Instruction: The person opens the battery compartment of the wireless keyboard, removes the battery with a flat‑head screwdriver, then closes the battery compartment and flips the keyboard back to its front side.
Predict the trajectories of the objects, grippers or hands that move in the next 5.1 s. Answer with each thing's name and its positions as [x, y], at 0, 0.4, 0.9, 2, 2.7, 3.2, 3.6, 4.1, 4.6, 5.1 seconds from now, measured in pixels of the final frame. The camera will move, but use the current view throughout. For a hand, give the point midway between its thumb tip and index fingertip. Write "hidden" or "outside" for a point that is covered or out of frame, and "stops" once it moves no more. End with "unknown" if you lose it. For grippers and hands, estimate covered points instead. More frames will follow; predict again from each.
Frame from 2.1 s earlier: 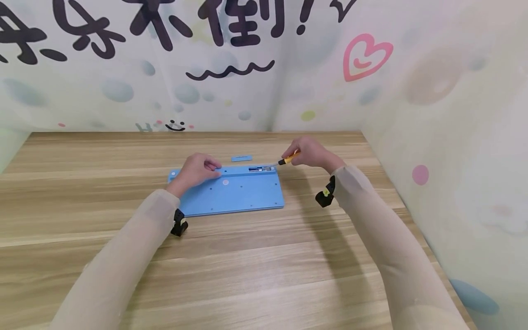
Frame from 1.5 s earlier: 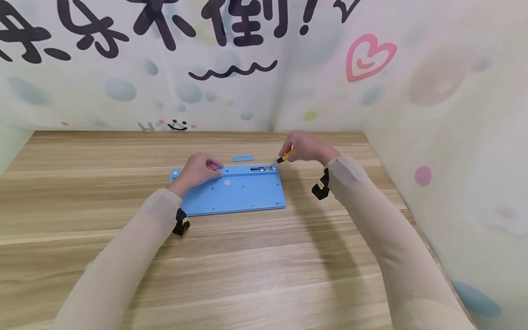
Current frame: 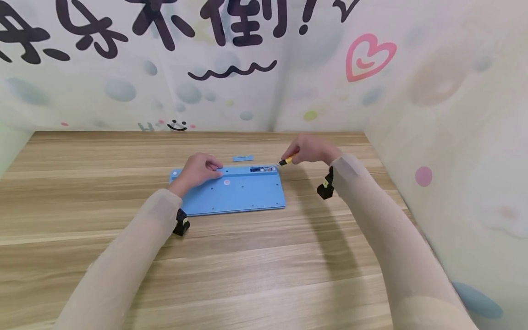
yellow and black screwdriver: [287, 160] [287, 162] [277, 155] [288, 165] [291, 168] [295, 172] [298, 176] stops
left hand: [221, 170] [221, 170] [221, 170] [221, 170] [223, 170] [249, 168] [262, 171] stops
right hand: [287, 161] [287, 161] [278, 155] [288, 165] [292, 169] [294, 174] [296, 178] stops

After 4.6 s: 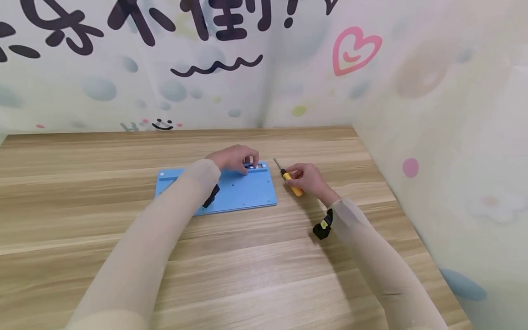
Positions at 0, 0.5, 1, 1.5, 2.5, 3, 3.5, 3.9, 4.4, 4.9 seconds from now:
right hand: [284, 178] [285, 177] [283, 172] [268, 183] stops

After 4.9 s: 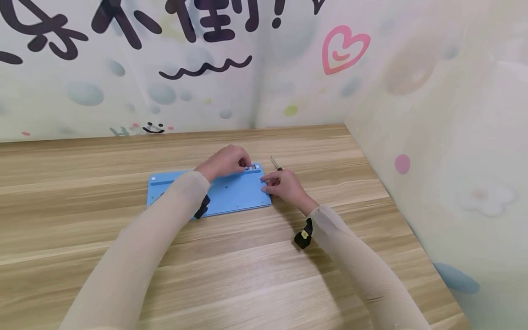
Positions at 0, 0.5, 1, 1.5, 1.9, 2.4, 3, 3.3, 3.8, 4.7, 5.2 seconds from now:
small dark battery: [244, 166] [241, 161] [235, 153] [216, 152] [199, 154] [197, 161] [197, 163] [197, 163] hidden hidden [192, 161]
left hand: [248, 168] [247, 162] [240, 155] [220, 152] [203, 155] [201, 161] [201, 162] [202, 161] [204, 158] [200, 169] [197, 172]

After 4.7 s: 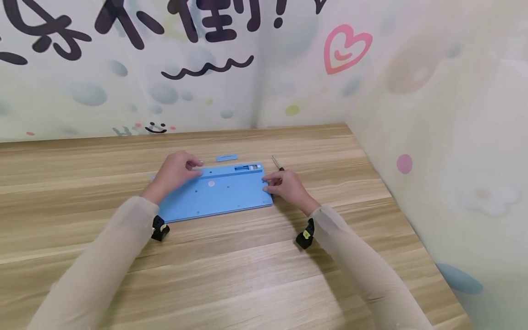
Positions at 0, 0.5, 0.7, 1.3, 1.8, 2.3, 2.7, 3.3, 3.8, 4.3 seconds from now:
right hand: [263, 185] [262, 185] [262, 185] [257, 173] [243, 152] [229, 152] [227, 155] stops

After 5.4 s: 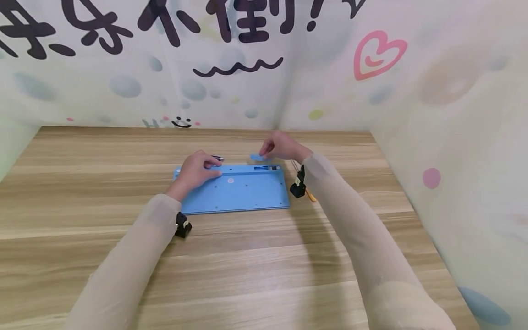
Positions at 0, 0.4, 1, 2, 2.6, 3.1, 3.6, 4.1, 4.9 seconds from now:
blue battery cover: [261, 158] [264, 165] stops

